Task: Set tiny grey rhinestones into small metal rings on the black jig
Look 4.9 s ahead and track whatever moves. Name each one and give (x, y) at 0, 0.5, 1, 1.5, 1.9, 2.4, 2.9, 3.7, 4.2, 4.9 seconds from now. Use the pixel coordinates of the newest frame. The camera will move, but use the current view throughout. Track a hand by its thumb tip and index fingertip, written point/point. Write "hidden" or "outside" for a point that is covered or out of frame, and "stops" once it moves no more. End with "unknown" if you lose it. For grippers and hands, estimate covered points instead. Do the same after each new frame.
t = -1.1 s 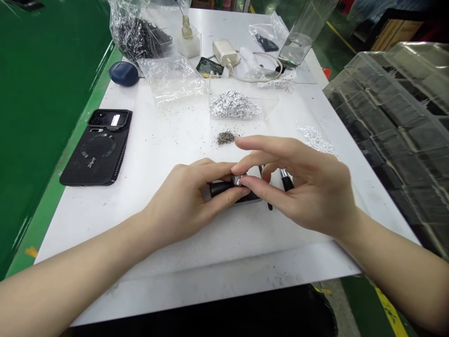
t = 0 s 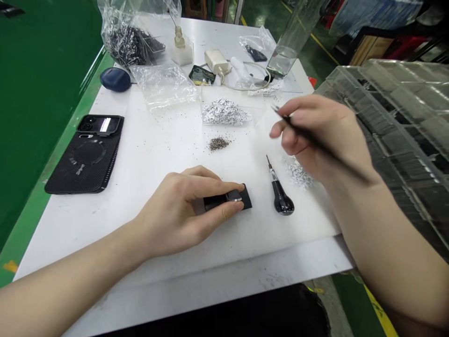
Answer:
black tweezers: (319, 143) (270, 137) (269, 139) (271, 140) (298, 135) (291, 158) (293, 160) (288, 156) stops
black jig block: (228, 199) (227, 197) (226, 193) (227, 195) (223, 187) stops
small silver metal ring piece: (238, 199) (238, 202) (237, 202) (238, 201) (229, 188) stops
left hand: (239, 204)/(249, 193) (238, 204)/(257, 197) (238, 205)/(264, 185) (237, 206)/(265, 192) (226, 191)/(240, 181) (230, 192)/(244, 190) (230, 193)/(246, 190) stops
right hand: (281, 121)/(268, 118) (231, 140)/(228, 140) (232, 148)/(228, 142) (234, 148)/(230, 142) (254, 148)/(249, 141) (251, 184)/(241, 178) (250, 190)/(240, 182) (253, 184)/(245, 177) stops

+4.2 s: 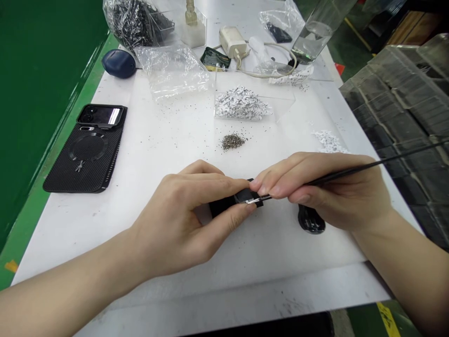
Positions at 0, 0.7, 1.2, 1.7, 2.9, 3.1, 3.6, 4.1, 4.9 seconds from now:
black jig block: (236, 199) (236, 200) (236, 200) (235, 201) (235, 201) (235, 201) (235, 201) (235, 201) (219, 161)
small silver metal ring piece: (250, 201) (250, 200) (250, 201) (250, 201) (250, 201) (250, 201) (249, 201) (249, 201) (197, 138)
left hand: (250, 204)/(270, 203) (251, 205)/(271, 202) (250, 207)/(273, 204) (249, 207)/(269, 203) (252, 207)/(268, 205) (254, 207)/(273, 206) (252, 205)/(274, 204) (253, 206)/(272, 208) (211, 141)/(216, 132)
right hand: (283, 203)/(274, 196) (282, 200)/(276, 192) (284, 201)/(275, 192) (286, 201)/(272, 192) (282, 195)/(272, 193) (278, 200)/(269, 197) (282, 201)/(275, 197) (277, 202)/(268, 199) (257, 201)/(272, 206)

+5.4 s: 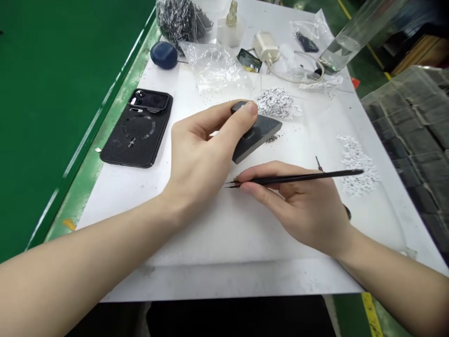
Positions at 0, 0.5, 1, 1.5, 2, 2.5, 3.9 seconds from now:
black tweezers: (295, 178) (296, 183) (448, 139) (405, 150) (402, 156) (401, 153) (354, 130)
black jig block: (254, 134) (260, 139) (268, 185) (274, 186) (276, 185) (275, 186) (279, 182)
small silver metal ring piece: (273, 145) (280, 166) (286, 183) (288, 187) stops
left hand: (254, 107)/(263, 120) (261, 111)/(269, 127) (288, 185)/(298, 181) (287, 192)/(300, 190) (293, 192)/(303, 197) (291, 192)/(301, 198) (293, 192)/(308, 184)
right hand: (241, 186)/(237, 185) (238, 186)/(232, 187) (420, 149)/(403, 145) (324, 179)/(331, 169) (312, 184)/(326, 176) (316, 180)/(330, 171) (299, 133)/(302, 137)

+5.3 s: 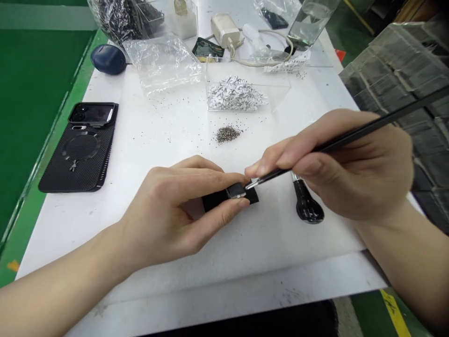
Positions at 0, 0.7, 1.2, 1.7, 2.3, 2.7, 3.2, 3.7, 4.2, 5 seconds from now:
black tweezers: (347, 137) (338, 162) (336, 161) (334, 163) (334, 159) (334, 160) (333, 162) (336, 157) (306, 128) (317, 162)
left hand: (242, 201)/(253, 184) (243, 204)/(263, 206) (242, 202)/(259, 206) (244, 202)/(260, 208) (244, 202)/(260, 202) (244, 203)/(258, 200) (244, 203)/(255, 206) (244, 205)/(256, 201) (242, 201)/(255, 189) (244, 202)/(268, 198)
right hand: (281, 168)/(280, 161) (263, 196)/(269, 184) (262, 191)/(266, 183) (264, 192)/(269, 186) (264, 193)/(267, 186) (265, 195)/(269, 183) (265, 192)/(267, 186) (272, 184)/(274, 182) (252, 142)/(252, 139) (272, 190)/(276, 175)

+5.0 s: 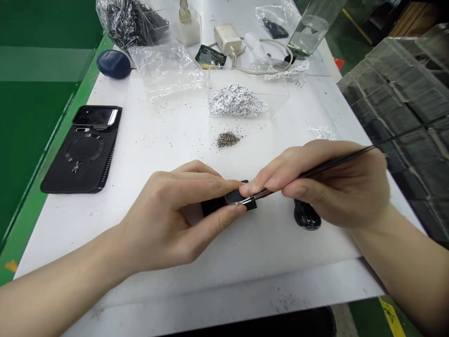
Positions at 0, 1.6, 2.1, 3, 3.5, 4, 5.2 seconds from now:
black tweezers: (312, 172) (336, 172) (266, 176) stops
awl with black bulb handle: (304, 211) (304, 211) (304, 211) (272, 189) (289, 198) (323, 182) (285, 200)
black jig block: (229, 200) (228, 203) (229, 201) (233, 208) (233, 207) (234, 208) (247, 207)
left hand: (243, 208)/(266, 205) (244, 210)/(264, 215) (241, 208)/(251, 194) (248, 213)/(254, 221) (246, 215)/(256, 216) (246, 215)/(260, 214) (242, 103)/(239, 52)
right hand: (269, 197)/(274, 184) (263, 204)/(262, 200) (289, 163)/(262, 160) (271, 182)/(230, 169) (283, 185)/(250, 214) (333, 149)/(299, 159) (310, 156)/(301, 155)

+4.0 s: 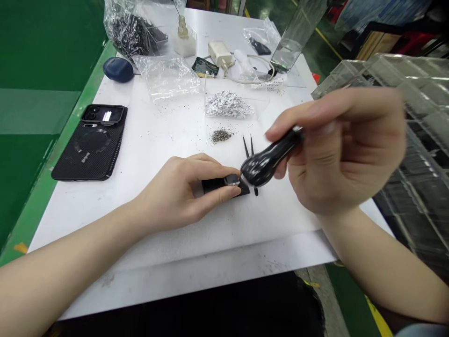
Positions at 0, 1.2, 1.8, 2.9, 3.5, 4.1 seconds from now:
black tweezers: (251, 159) (251, 159) (251, 159) (251, 159) (251, 159) (326, 47)
awl with black bulb handle: (281, 150) (268, 184) stops
black jig block: (226, 186) (236, 184) (236, 184) (225, 185) (226, 187) (222, 189)
small silver metal ring piece: hidden hidden (290, 130) (230, 181) (234, 185) (235, 188)
left hand: (236, 190)/(247, 190) (230, 103)/(227, 68) (240, 135)/(229, 129) (234, 196)/(243, 185) (236, 187)/(243, 179) (234, 190)/(245, 182)
right hand: (284, 127)/(266, 135) (287, 149)/(281, 149) (289, 134)/(296, 130) (235, 181)/(228, 179) (242, 157)/(239, 141) (289, 62)/(272, 79)

